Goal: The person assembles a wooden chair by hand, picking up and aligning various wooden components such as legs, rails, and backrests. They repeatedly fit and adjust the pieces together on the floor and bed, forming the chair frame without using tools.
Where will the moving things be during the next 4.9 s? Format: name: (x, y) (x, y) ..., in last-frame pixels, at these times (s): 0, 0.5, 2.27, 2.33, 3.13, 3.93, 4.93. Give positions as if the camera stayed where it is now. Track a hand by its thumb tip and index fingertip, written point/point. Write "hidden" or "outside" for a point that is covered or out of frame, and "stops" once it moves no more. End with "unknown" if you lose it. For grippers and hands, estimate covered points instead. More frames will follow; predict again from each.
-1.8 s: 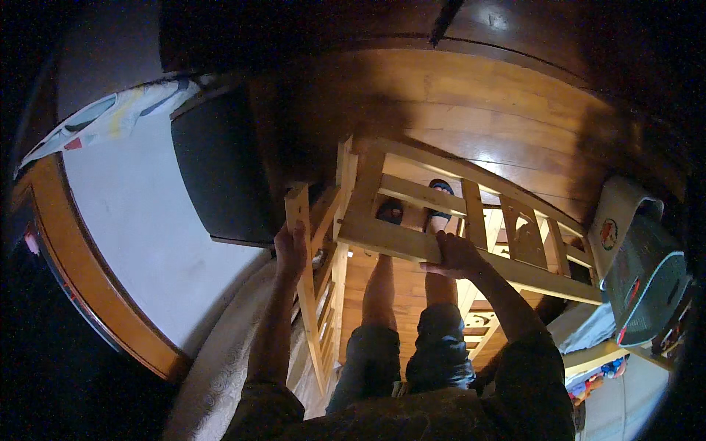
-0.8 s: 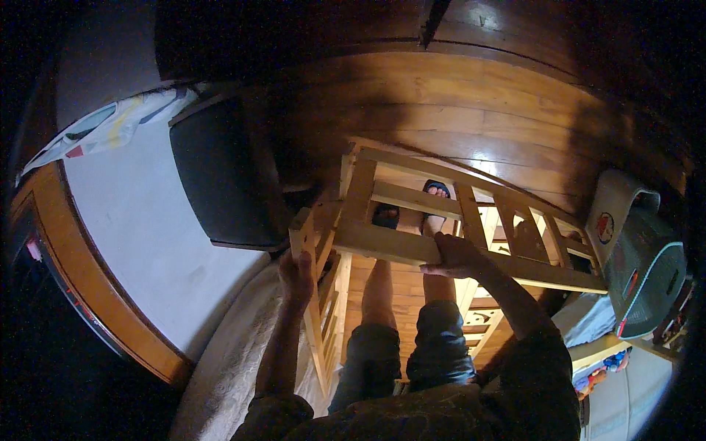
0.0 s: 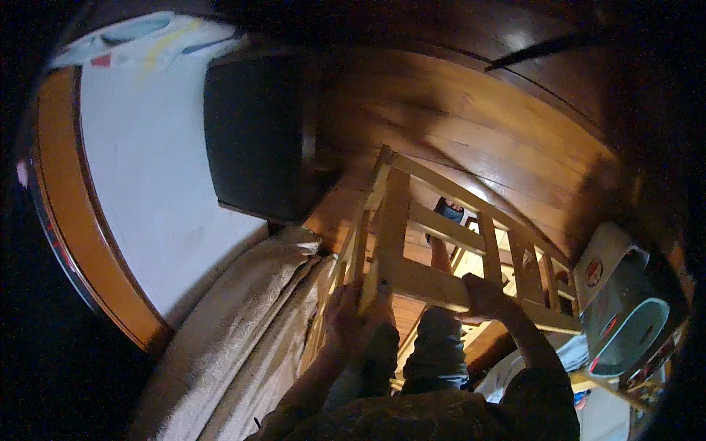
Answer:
wooden ladder-like rail: (340, 278) (325, 283) (338, 319) (338, 318) (329, 292) (327, 286) (333, 250)
short wooden panel with moon cutout: (507, 256) (506, 267) (514, 274) (513, 274) (516, 273) (509, 267) (522, 267)
left hand: (379, 306)/(360, 277) (365, 300)/(348, 272) (362, 290)/(352, 266) (365, 288)/(354, 265) (324, 254)/(316, 250) (323, 196)/(317, 200) (322, 166)/(311, 161)
right hand: (458, 319)/(463, 285) (475, 333)/(474, 304) (473, 321)/(474, 291) (474, 320)/(475, 290) (461, 316)/(470, 290) (469, 297)/(473, 270) (445, 257)/(451, 236)

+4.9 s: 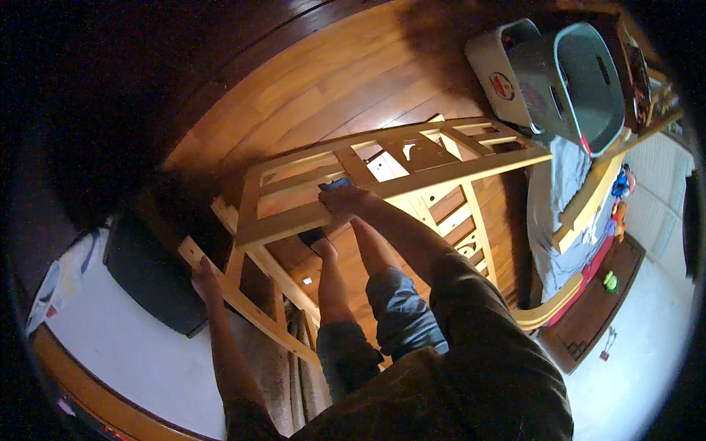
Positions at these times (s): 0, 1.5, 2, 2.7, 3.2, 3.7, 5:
wooden ladder-like rail: (274, 300) (273, 315) (271, 307) stops
short wooden panel with moon cutout: (408, 157) (398, 161) (408, 161) (407, 158) (357, 121) (313, 77) (291, 50)
left hand: (203, 258)/(200, 261) (200, 274)/(190, 270) (280, 239)/(262, 220) (309, 210)/(312, 182) (228, 194)/(231, 165) (203, 151)/(199, 135) (189, 140)/(172, 119)
right hand: (337, 223)/(327, 203) (332, 231)/(326, 202) (335, 232)/(328, 200) (455, 170)/(440, 168) (388, 112)/(383, 110) (340, 31)/(330, 37) (438, 208)/(435, 217)

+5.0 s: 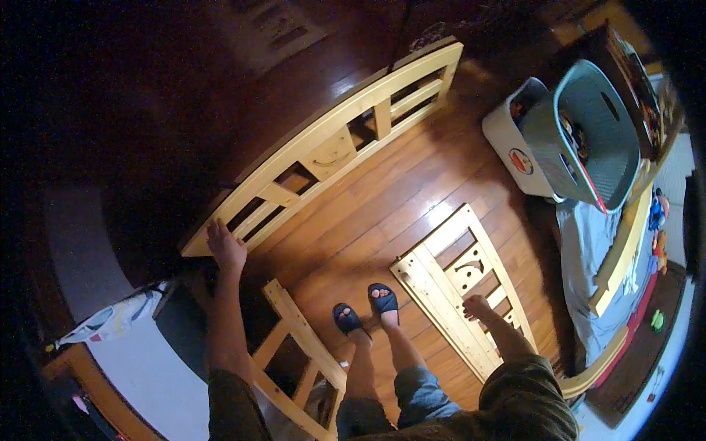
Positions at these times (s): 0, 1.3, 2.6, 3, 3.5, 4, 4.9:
short wooden panel with moon cutout: (328, 152) (363, 164) stops
curved wooden post: (590, 373) (590, 373) (590, 373) (590, 373) (590, 373) (590, 373) (603, 364)
left hand: (239, 237)/(224, 218) (426, 344)/(415, 337) (515, 406)/(512, 403) (528, 396)/(524, 391) (594, 362)/(591, 359) (604, 344)/(601, 347) (577, 396)/(574, 396)
right hand: (468, 300)/(466, 309) outside outside outside (539, 422)/(538, 422) (591, 387)/(589, 385) (604, 362)/(603, 366)

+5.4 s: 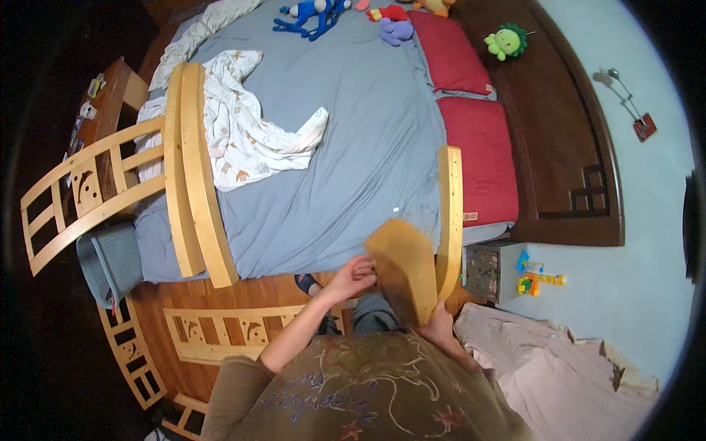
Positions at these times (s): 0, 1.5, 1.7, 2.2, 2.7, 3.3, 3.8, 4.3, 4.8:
curved wooden post: (408, 276) (221, 288) (194, 300) (153, 316) (154, 303) (121, 331) (123, 317) (131, 299) (144, 275)
left hand: (368, 284)/(367, 269) (188, 419)/(164, 360) (171, 432)/(146, 379) (149, 411)/(135, 401) (197, 338)/(180, 351) (132, 368)/(131, 389) (125, 353)/(124, 372) (132, 337)/(127, 354) (157, 304)/(154, 308)
right hand: (413, 319)/(436, 299) (253, 346)/(206, 313) (220, 355)/(172, 328) (119, 392)/(85, 336) (73, 389)/(59, 365) (76, 374)/(69, 362) (92, 363)/(76, 342) (99, 348)/(83, 323) (94, 307)/(81, 289)

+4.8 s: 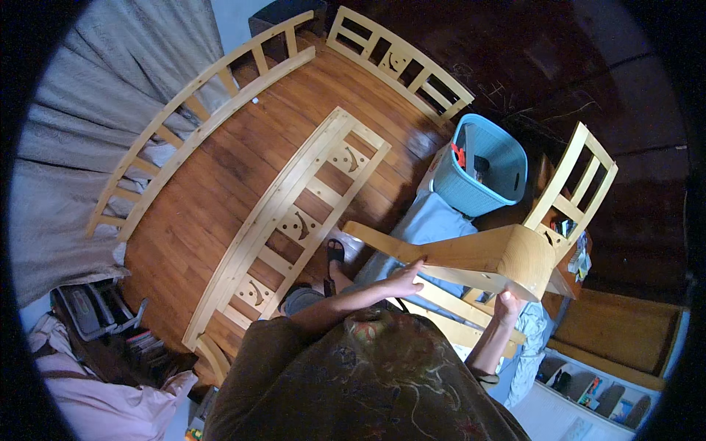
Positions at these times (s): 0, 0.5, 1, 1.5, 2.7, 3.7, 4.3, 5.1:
curved wooden post: (447, 258) (447, 253) (461, 227) (421, 238) (434, 193) (462, 168) (490, 147) (467, 65)
left hand: (422, 287)/(421, 258) (416, 284)/(415, 255) (464, 249)/(448, 179) (443, 240)/(453, 155) (418, 210)/(417, 155) (451, 195)/(456, 149) (498, 160)/(501, 117) (424, 63)/(449, 62)
right hand: (500, 295)/(522, 265) (505, 287)/(523, 254) (488, 209)/(518, 204) (509, 215)/(528, 169) (501, 206)/(493, 151) (531, 195)/(536, 173) (517, 181)/(508, 164) (552, 93)/(548, 96)

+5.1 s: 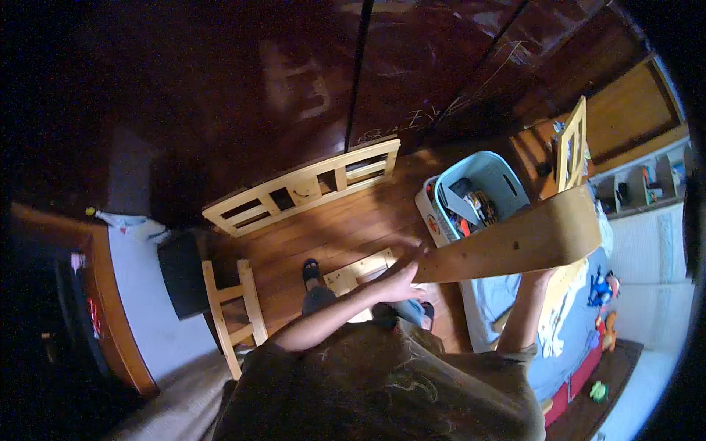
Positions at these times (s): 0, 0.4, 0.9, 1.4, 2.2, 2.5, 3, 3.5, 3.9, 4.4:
short wooden panel with moon cutout: (302, 191) (302, 191) (302, 191) (302, 191) (315, 190) (313, 207) (314, 206) (316, 223) (303, 222) (325, 200)
curved wooden post: (463, 259) (420, 212) (420, 167) (431, 168) (440, 222) (440, 224) (435, 227) (407, 214) (409, 207) (434, 182)
left hand: (426, 296)/(427, 248) (384, 238)/(377, 203) (379, 205)/(375, 180) (380, 200)/(379, 181) (304, 190)/(302, 183) (305, 211)/(306, 201) (308, 212)/(310, 203) (314, 240)/(313, 232) (309, 243)/(308, 239) (277, 215)/(278, 207)
right hand: (571, 238)/(555, 210) (538, 162)/(517, 139) (485, 112)/(472, 98) (506, 122)/(500, 108) (354, 180)/(359, 177) (350, 183)/(355, 180) (339, 192)/(345, 189) (332, 190)/(338, 187) (342, 192)/(351, 189) (469, 182)/(475, 167)

